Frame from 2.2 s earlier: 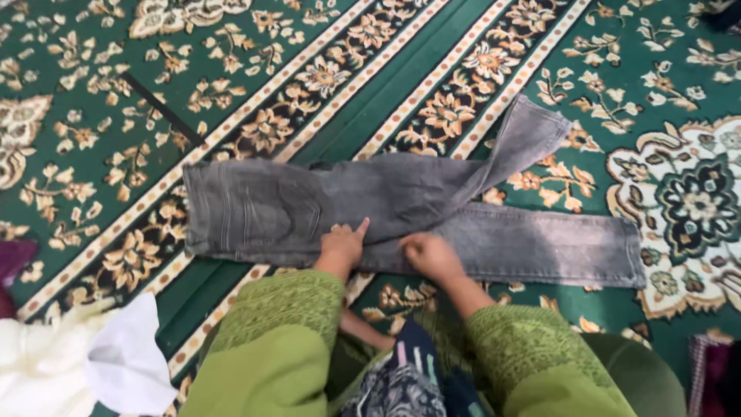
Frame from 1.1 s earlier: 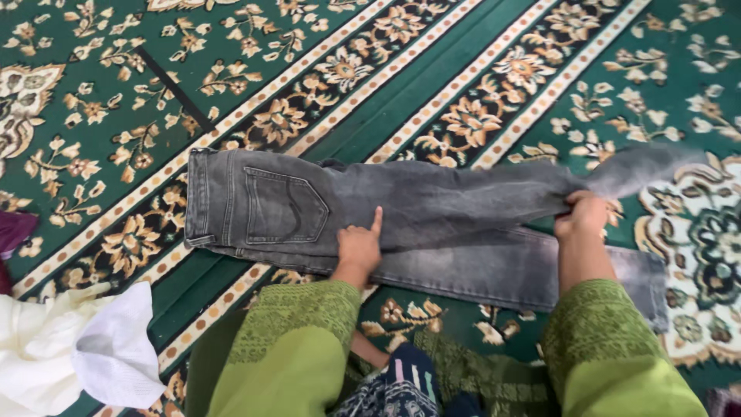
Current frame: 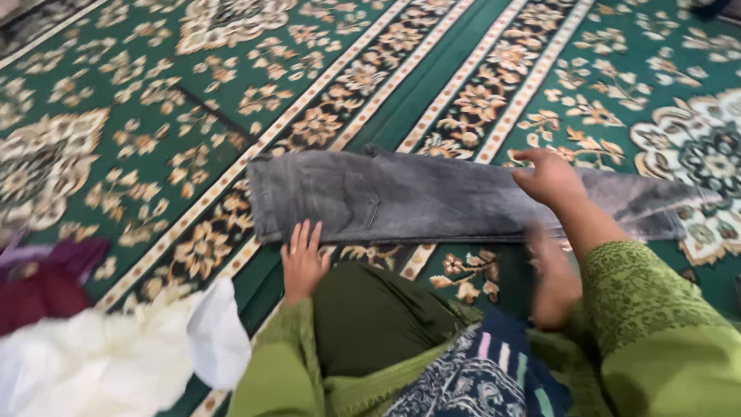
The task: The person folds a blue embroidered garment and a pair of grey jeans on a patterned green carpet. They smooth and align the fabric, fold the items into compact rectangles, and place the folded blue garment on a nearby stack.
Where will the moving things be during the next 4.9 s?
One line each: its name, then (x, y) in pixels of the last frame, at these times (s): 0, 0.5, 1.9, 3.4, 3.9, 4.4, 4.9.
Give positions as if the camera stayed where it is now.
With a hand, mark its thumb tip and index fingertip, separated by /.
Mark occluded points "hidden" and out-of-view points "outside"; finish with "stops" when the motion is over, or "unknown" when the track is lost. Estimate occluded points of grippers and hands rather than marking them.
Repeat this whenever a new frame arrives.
grey jeans: (434, 203) (436, 198) (431, 213) (443, 144) (445, 230) (433, 215) (429, 209)
left hand: (327, 254)/(317, 223) (307, 263)/(308, 235) (278, 230)/(280, 241) (245, 138)/(249, 134) (283, 233)/(276, 237) (329, 215)/(319, 187) (330, 206)/(321, 179)
right hand: (514, 175)/(518, 158) (589, 228)/(596, 218) (650, 219)/(645, 225) (703, 148)/(710, 146) (514, 243)/(507, 224) (464, 264)/(457, 225) (408, 153)/(406, 152)

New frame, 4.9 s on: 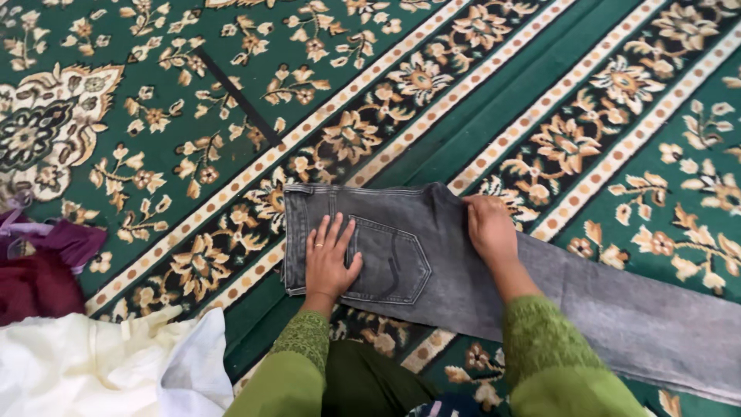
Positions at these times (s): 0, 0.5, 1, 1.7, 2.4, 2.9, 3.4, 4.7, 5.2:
grey jeans: (477, 276) (467, 265) (471, 273) (471, 273) (475, 256) (474, 260) (480, 259) (440, 243) (431, 261)
left hand: (358, 253)/(352, 219) (356, 253)/(349, 219) (354, 252)/(350, 218) (334, 241)/(332, 209) (338, 231)/(337, 199) (338, 232)/(338, 200) (339, 229)/(339, 197) (491, 270)/(494, 259) (434, 244)/(426, 240)
right hand: (466, 205)/(464, 201) (455, 182)/(458, 180) (450, 238)/(454, 208) (651, 288)/(680, 264) outside outside (714, 305)/outside (547, 288)/(574, 271) (522, 325)/(522, 301)

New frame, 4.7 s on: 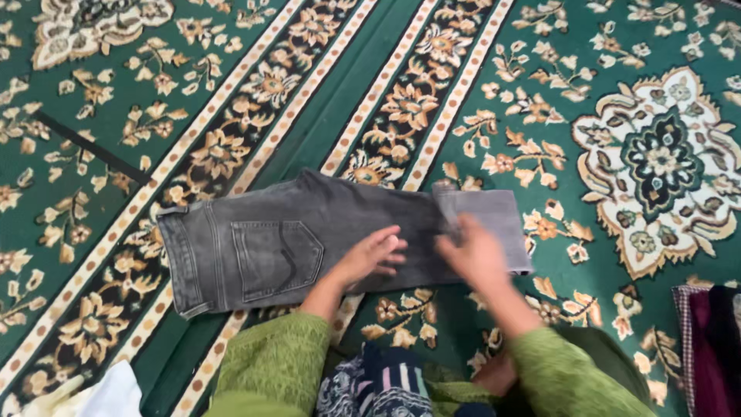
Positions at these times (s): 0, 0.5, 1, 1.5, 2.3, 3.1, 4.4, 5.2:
grey jeans: (353, 232) (352, 251) (332, 245) (443, 227) (446, 231) (446, 238) (440, 229) (442, 230)
left hand: (393, 240)/(398, 231) (345, 233)/(339, 232) (261, 227)/(246, 229) (350, 224)/(330, 220) (363, 232)/(364, 229) (372, 226)/(354, 222) (389, 243)/(386, 224) (392, 239)/(393, 227)
right hand: (441, 241)/(460, 220) (430, 280)/(425, 260) (438, 231)/(436, 239) (564, 206)/(577, 197) (514, 266)/(521, 238) (513, 281)/(532, 239) (480, 226)/(492, 199) (560, 258)/(582, 224)

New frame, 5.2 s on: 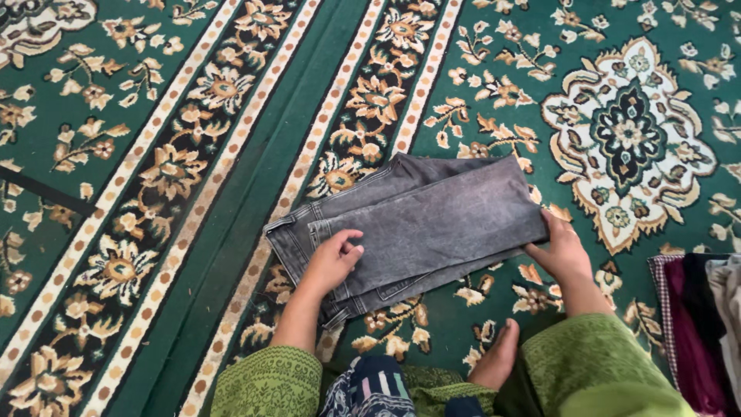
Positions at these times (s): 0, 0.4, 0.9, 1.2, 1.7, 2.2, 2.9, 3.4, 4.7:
left hand: (362, 250)/(361, 236) (362, 253)/(359, 236) (365, 255)/(362, 232) (363, 256)/(361, 231) (362, 255)/(361, 231) (362, 257)/(362, 234) (347, 254)/(347, 254) (348, 254)/(349, 249) (340, 247)/(344, 244)
right hand: (528, 248)/(546, 212) (549, 236)/(561, 228) (559, 217)/(559, 206) (562, 206)/(554, 198) (481, 185)/(496, 157) (484, 193)/(501, 166) (337, 288)/(334, 270) (428, 224)/(429, 193) (338, 287)/(342, 244)

